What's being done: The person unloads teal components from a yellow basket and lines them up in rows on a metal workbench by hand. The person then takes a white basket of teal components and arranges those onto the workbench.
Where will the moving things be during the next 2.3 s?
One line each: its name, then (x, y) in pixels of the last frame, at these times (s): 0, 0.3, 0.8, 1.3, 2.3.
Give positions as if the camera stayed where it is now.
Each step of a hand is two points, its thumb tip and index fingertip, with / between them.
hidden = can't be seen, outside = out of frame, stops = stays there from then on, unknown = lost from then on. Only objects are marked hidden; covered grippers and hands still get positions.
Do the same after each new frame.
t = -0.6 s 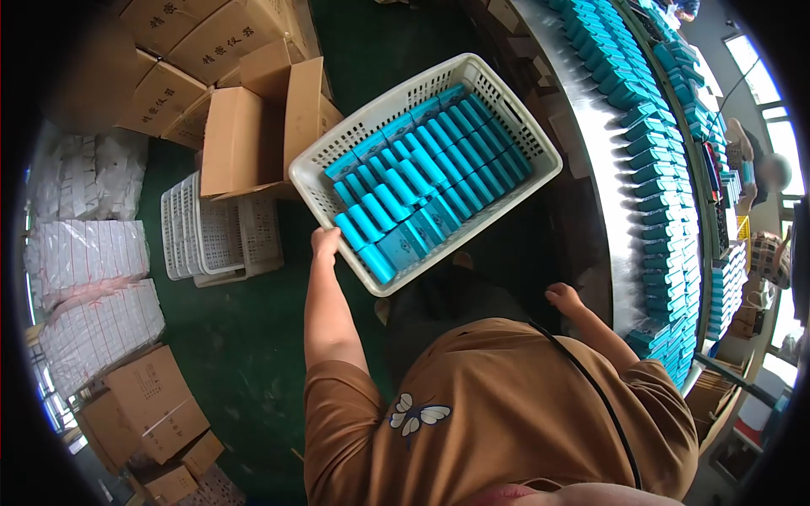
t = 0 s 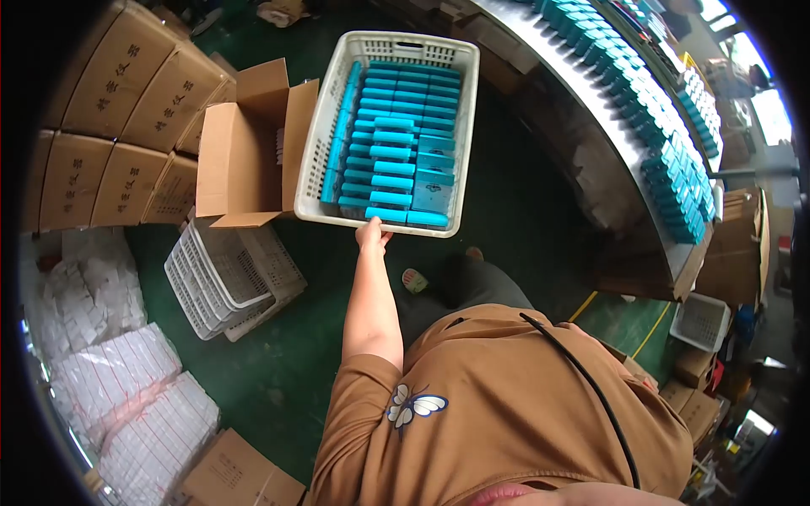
white plastic basket of teal components: (390, 134) (395, 150) (404, 211) (408, 271) (398, 294)
left hand: (379, 219)/(380, 218) (390, 237)/(390, 236) (406, 305)/(405, 302) (407, 365)/(406, 360) (433, 380)/(430, 377)
right hand: (556, 329)/(556, 326) (575, 329)/(572, 326) (627, 341)/(624, 340) (593, 384)/(591, 383) (643, 257)/(641, 252)

